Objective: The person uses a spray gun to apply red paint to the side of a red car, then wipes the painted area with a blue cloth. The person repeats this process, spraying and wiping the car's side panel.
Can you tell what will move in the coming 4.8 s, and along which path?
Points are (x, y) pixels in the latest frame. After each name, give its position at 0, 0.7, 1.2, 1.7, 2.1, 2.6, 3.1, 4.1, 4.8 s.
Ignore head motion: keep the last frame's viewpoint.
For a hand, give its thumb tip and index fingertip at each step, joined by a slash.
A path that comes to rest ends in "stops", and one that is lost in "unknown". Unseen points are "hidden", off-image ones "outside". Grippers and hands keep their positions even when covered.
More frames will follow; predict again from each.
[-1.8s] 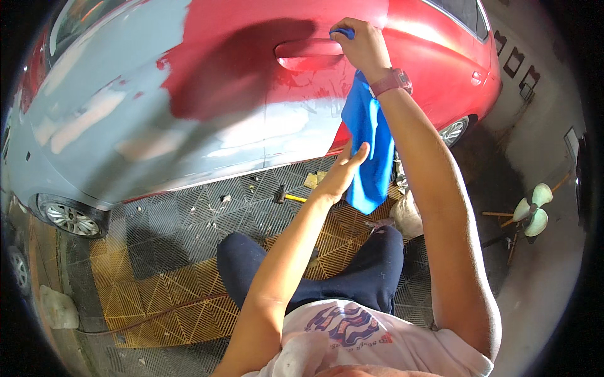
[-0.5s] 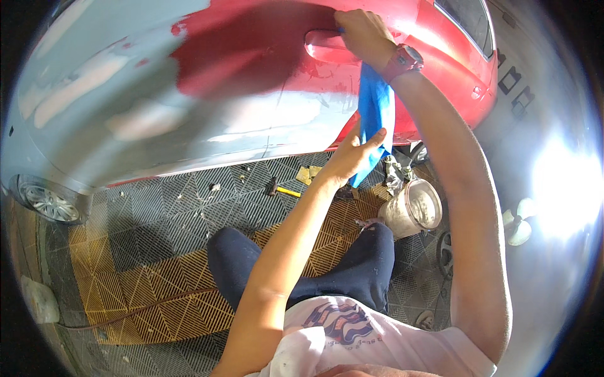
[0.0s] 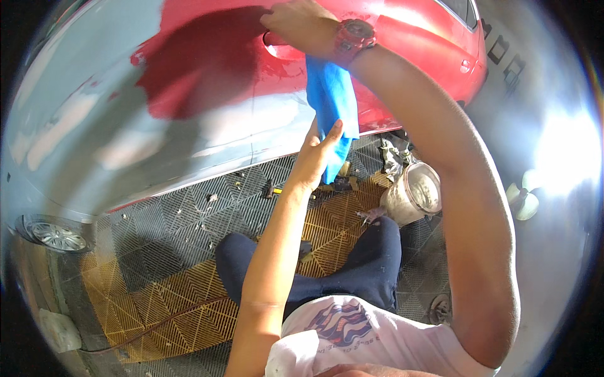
blue cloth: (332, 104) (359, 110) (316, 132) (259, 144) (317, 160) (324, 225) (295, 222) (238, 277) (276, 242)
left hand: (342, 122)/(334, 108) (356, 126)/(349, 116) (303, 150)/(302, 140) (263, 167)/(260, 159) (304, 203)/(290, 186) (339, 242)/(323, 213) (292, 208)/(293, 202) (266, 246)/(242, 223) (272, 233)/(280, 228)
right hand: (273, 34)/(275, 29) (340, 29)/(341, 26) (341, 40)/(344, 41) (258, 58)/(257, 57) (338, 126)/(331, 110) (338, 198)/(316, 205) (314, 211)/(320, 169) (286, 282)/(232, 296) (268, 262)/(265, 260)

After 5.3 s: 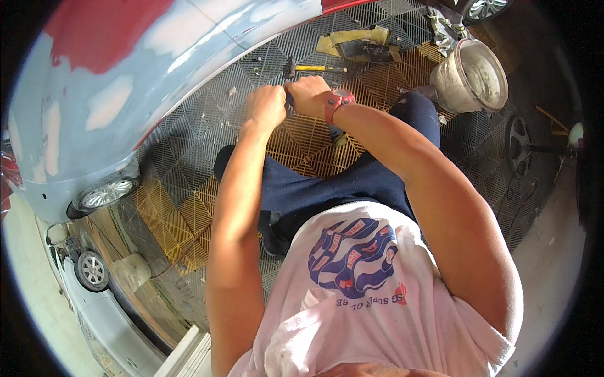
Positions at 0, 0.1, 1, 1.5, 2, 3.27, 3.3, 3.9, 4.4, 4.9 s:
blue cloth: (288, 97) (288, 97) (306, 142) (301, 123) (280, 119) (114, 43) (112, 38) hidden hidden hidden
yellow-handled hammer: (311, 68) (311, 68) (311, 68) (371, 87) (470, 188) (491, 204) stops
metal spray gun with air hose: (421, 92) (421, 92) (421, 92) (421, 92) (421, 92) outside outside hidden hidden hidden
left hand: (277, 101)/(277, 102) (280, 102)/(279, 102) (304, 153)/(289, 139) (289, 114)/(285, 113) (261, 107)/(268, 107) (132, 27)/(112, 44) (125, 16)/(105, 36) unknown
right hand: (295, 100)/(290, 93) (296, 96)/(291, 90) (329, 79)/(324, 68) (389, 97)/(387, 84) (447, 183)/(461, 188) outside outside unknown

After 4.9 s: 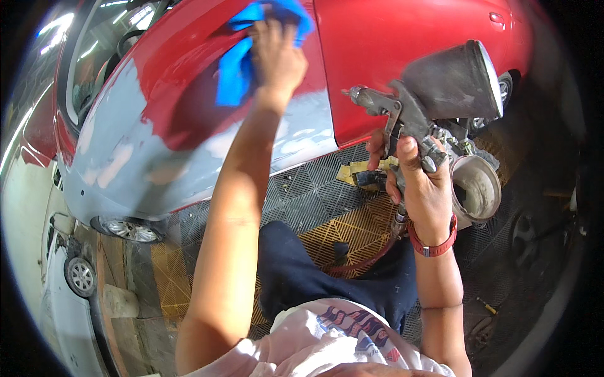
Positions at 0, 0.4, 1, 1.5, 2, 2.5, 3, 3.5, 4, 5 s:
blue cloth: (247, 47) (251, 93) (296, 82) (186, 88) (274, 114) (196, 94) (300, 114) (277, 179) (361, 149) (271, 139)
metal spray gun with air hose: (415, 111) (392, 119) (382, 111) (375, 117) (390, 114) (370, 140) (378, 162) (383, 169) (383, 166) (347, 137)
left hand: (291, 46)/(289, 24) (252, 101)/(255, 86) (294, 89)/(287, 64) (208, 90)/(185, 74) (314, 114)/(325, 97) (189, 99)/(172, 77) (320, 130)/(334, 113) (280, 177)/(284, 169) (335, 147)/(340, 143) (267, 129)/(242, 135)
right hand: (406, 132)/(380, 122) (377, 145)/(363, 135) (372, 136)/(353, 144) (361, 138)/(346, 138) (378, 133)/(364, 142) (361, 151)/(350, 158) (366, 172)/(362, 168) (375, 174)/(368, 177) (378, 173)/(370, 177) (346, 150)/(330, 143)

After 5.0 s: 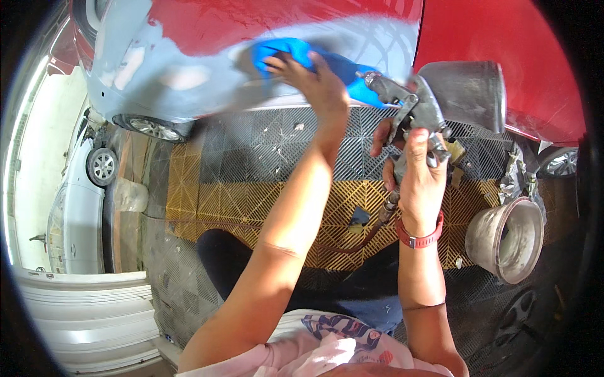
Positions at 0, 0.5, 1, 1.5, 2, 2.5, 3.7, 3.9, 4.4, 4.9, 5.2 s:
blue cloth: (316, 64) (226, 65) (328, 155) (379, 101) (300, 111) (216, 122) (184, 117) (234, 104) (162, 114) (135, 101) (164, 45)
metal spray gun with air hose: (427, 106) (411, 122) (402, 151) (401, 139) (330, 145) (271, 144) (254, 140) (215, 131) (208, 138) (128, 102) (101, 86)
left hand: (312, 49)/(278, 49) (261, 16)/(237, 6) (306, 127)/(305, 123) (356, 96)/(366, 89) (276, 105)/(287, 101) (195, 113)/(199, 111) (190, 103)/(181, 107) (247, 103)/(237, 93) (169, 97)/(157, 96) (141, 96)/(132, 96) (185, 51)/(184, 34)
right hand: (419, 127)/(397, 102) (408, 142)/(385, 121) (397, 165)/(388, 150) (403, 147)/(397, 135) (325, 151)/(324, 157) (263, 157)/(269, 161) (240, 152)/(266, 141) (199, 145)/(230, 126) (193, 149)/(222, 130) (117, 118)/(146, 96) (92, 101)/(115, 78)

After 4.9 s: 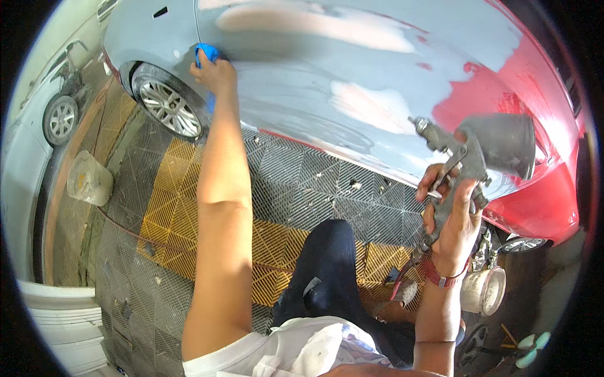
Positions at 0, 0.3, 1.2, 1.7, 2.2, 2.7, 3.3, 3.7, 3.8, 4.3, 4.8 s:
blue cloth: (207, 58) (368, 43) (196, 48) (284, 168) (358, 203) (348, 211) (530, 286) (495, 306) (489, 309) (480, 310) (480, 310)
metal spray gun with air hose: (470, 156) (484, 99) (490, 189) (447, 222) (426, 223) (465, 244) (452, 272) (447, 292) (445, 302) (467, 265) (535, 233)
left hand: (223, 58)/(205, 48) (400, 84)/(420, 74) (211, 46)/(203, 24) (284, 144)/(275, 137) (358, 211)/(354, 189) (355, 206)/(344, 187) (530, 266)/(539, 246) (502, 303)/(512, 286) (496, 305)/(509, 285) (484, 237)/(492, 229) (503, 179)/(515, 177)
right hand: (474, 175)/(447, 148) (496, 117)/(460, 89) (495, 215)/(468, 182) (443, 233)/(428, 224) (421, 219)/(411, 223) (466, 239)/(455, 236) (456, 265)/(447, 260) (451, 277)/(442, 271) (449, 276)/(440, 270) (469, 267)/(455, 259) (538, 238)/(526, 228)

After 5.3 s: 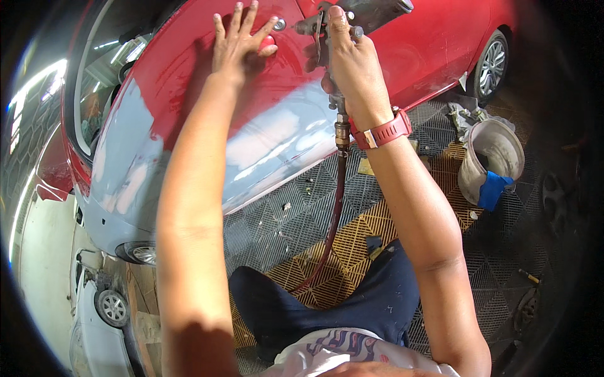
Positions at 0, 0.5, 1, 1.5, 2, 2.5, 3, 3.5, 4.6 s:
metal spray gun with air hose: (338, 21) outside (251, 39) (345, 59) (292, 98) (285, 99) (309, 113) (320, 119) (321, 96)
left hand: (275, 44)/(277, 14) (260, 5)/outside (198, 39)/(179, 20) (279, 44)/(252, 16) (183, 104)/(156, 93) (266, 73)/(249, 34) (254, 98)/(219, 69) (269, 135)/(274, 99) (313, 87)/(309, 50)
right hand: (336, 9)/(318, 48) outside/(316, 24) (245, 22)/(250, 78) (358, 58)/(332, 88) (294, 104)/(286, 125) (293, 104)/(279, 127) (320, 121)/(301, 138) (329, 126)/(307, 139) (327, 98)/(309, 121)

